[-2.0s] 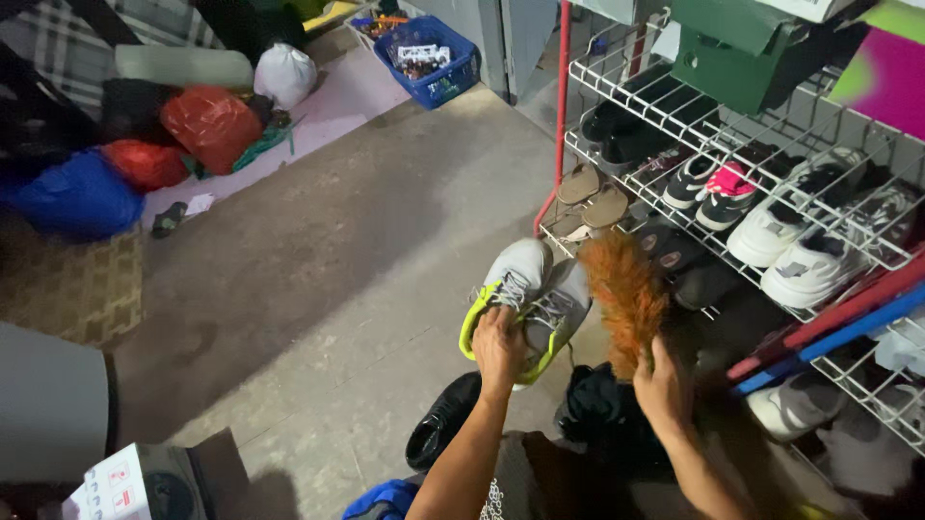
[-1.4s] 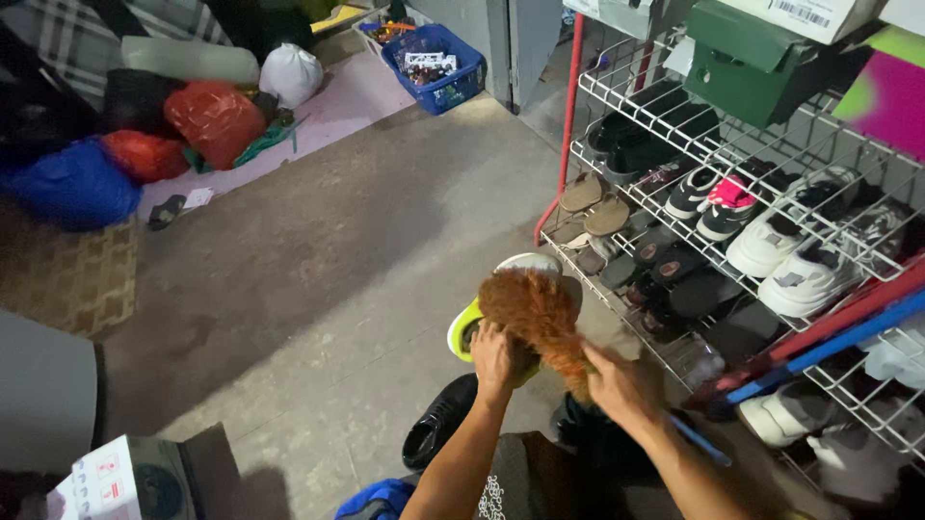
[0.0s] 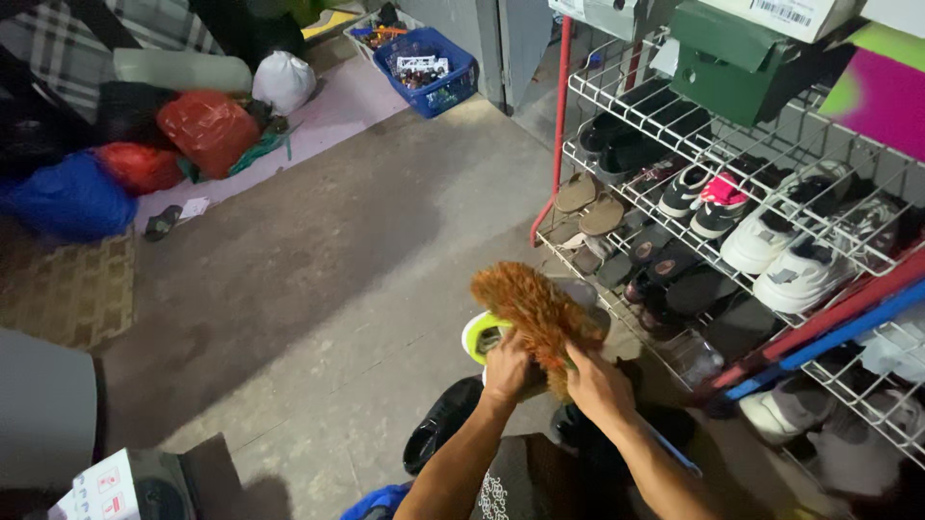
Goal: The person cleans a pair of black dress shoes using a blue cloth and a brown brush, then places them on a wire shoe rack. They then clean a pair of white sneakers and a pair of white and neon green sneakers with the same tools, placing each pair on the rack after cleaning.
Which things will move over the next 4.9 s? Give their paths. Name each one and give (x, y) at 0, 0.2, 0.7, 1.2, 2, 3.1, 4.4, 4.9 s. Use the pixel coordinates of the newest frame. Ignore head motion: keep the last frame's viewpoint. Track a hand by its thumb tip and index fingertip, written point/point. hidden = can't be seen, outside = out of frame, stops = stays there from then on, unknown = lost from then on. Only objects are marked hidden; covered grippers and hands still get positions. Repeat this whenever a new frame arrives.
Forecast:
pair of gray-white and neon green sneakers: (520, 332) (510, 321) (519, 327) (525, 319) (522, 307) (515, 302) (519, 298) (492, 288)
brown feather duster with blue handle: (539, 318) (571, 330) (549, 301) (573, 308) (616, 275) (642, 270) (579, 312) (555, 395)
left hand: (522, 348)/(528, 332) (515, 340)/(524, 323) (532, 349)/(537, 338) (524, 335)/(527, 320) (513, 326)/(512, 309) (504, 318)/(491, 309) (502, 309)/(498, 298) (481, 310)/(485, 297)
right hand: (570, 366)/(571, 339) (604, 388)/(610, 364) (574, 351)/(577, 326) (594, 368)/(606, 352) (625, 332)/(640, 312) (647, 332)/(664, 314) (601, 376)/(611, 359) (597, 446)/(603, 426)

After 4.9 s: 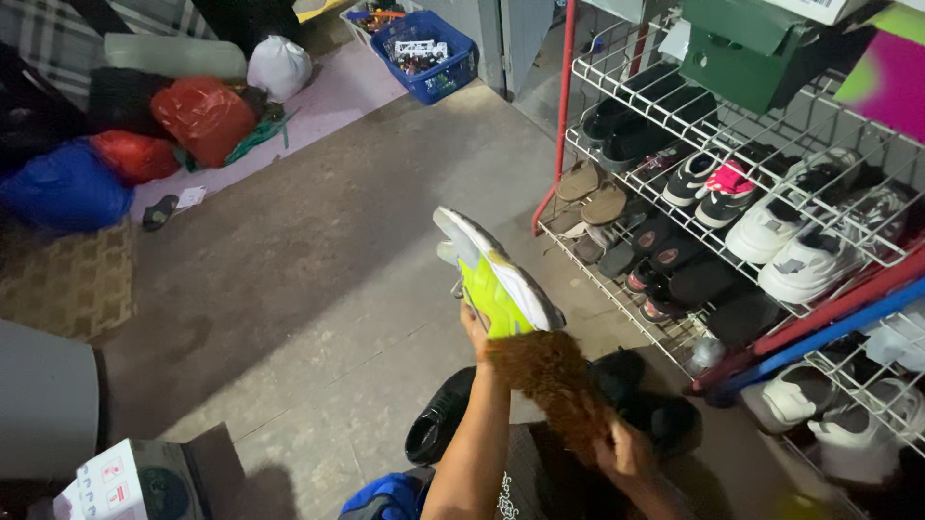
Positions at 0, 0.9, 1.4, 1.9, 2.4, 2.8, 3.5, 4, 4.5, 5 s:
pair of gray-white and neon green sneakers: (494, 280) (490, 287) (487, 275) (494, 262) (521, 283) (513, 286) (506, 304) (524, 319) (528, 316) (534, 303)
brown feather duster with blue handle: (556, 387) (611, 341) (596, 386) (581, 342) (585, 309) (569, 322) (572, 277) (509, 307) (504, 308) (525, 297)
left hand: (483, 302)/(486, 289) (467, 296)/(476, 283) (478, 291)/(469, 280) (487, 286)/(478, 279) (511, 308)/(501, 290) (514, 311)/(512, 287) (528, 329)/(532, 305) (527, 346)/(533, 320) (532, 337)/(535, 315) (533, 328)/(533, 313)
right hand: (598, 437)/(604, 418) (624, 397)/(623, 401) (615, 436)/(623, 428) (613, 389)/(614, 382) (615, 369)/(625, 361) (620, 387)/(619, 357) (625, 321)/(621, 290) (567, 326)/(543, 300) (558, 321)/(542, 298) (572, 338)/(570, 312)

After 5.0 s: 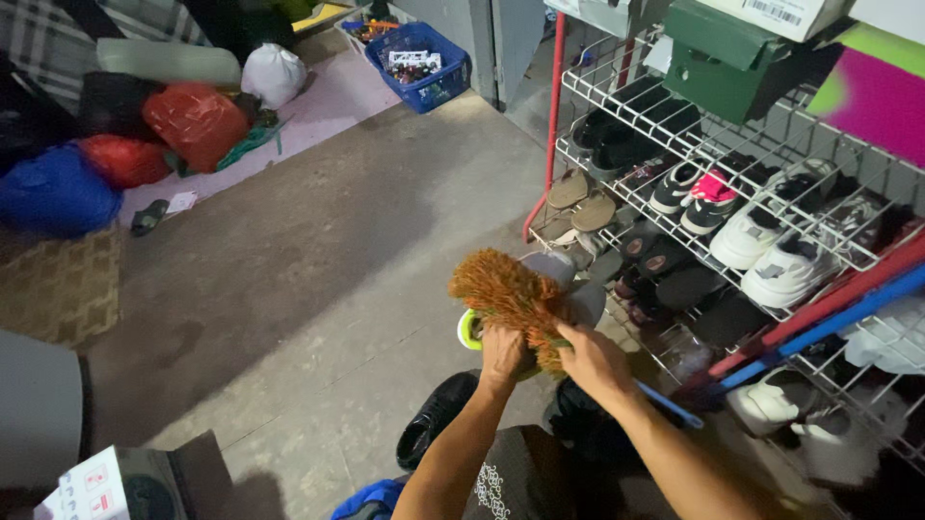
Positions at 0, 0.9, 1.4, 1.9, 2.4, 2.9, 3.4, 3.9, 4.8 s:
pair of gray-white and neon green sneakers: (526, 309) (535, 308) (525, 310) (520, 305) (529, 312) (529, 307) (519, 290) (513, 288) (502, 275)
brown feather duster with blue handle: (517, 303) (537, 314) (555, 308) (595, 292) (568, 282) (600, 316) (597, 338) (589, 282) (575, 301)
left hand: (525, 334)/(525, 319) (534, 329)/(530, 314) (518, 315)/(508, 297) (517, 310)/(506, 296) (539, 326)/(538, 312) (523, 312)/(517, 309) (510, 300)/(489, 289) (507, 299)/(489, 288) (498, 291)/(488, 277)
right hand: (564, 344)/(562, 318) (568, 367)/(573, 347) (584, 366)/(589, 349) (611, 355)/(621, 351) (598, 342)/(607, 320) (615, 380)/(625, 375) (605, 382)/(604, 378) (592, 328)/(585, 330) (586, 354)/(588, 344)

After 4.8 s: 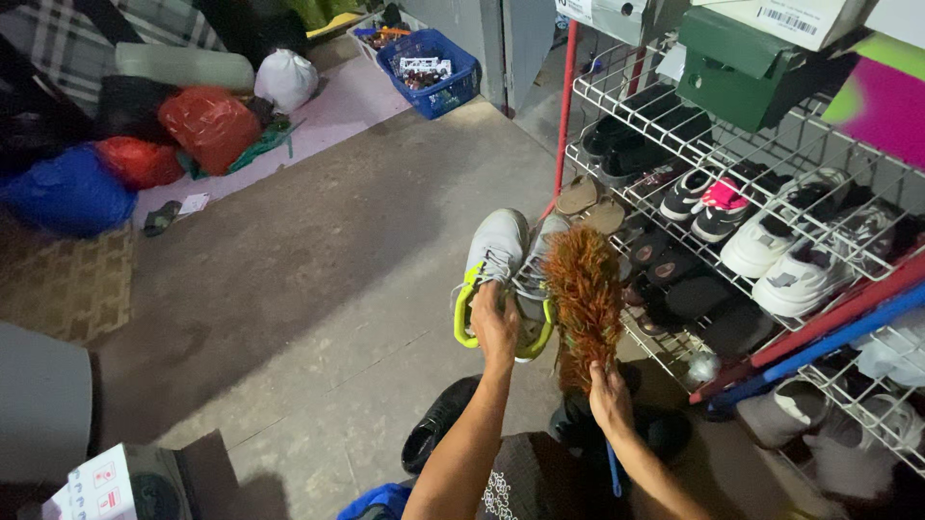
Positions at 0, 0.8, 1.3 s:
pair of gray-white and neon green sneakers: (513, 282) (511, 281) (529, 298)
brown feather duster with blue handle: (585, 309) (588, 317) (634, 377)
right hand: (596, 363)/(598, 352) (600, 368)/(601, 357) (646, 417)/(659, 394)

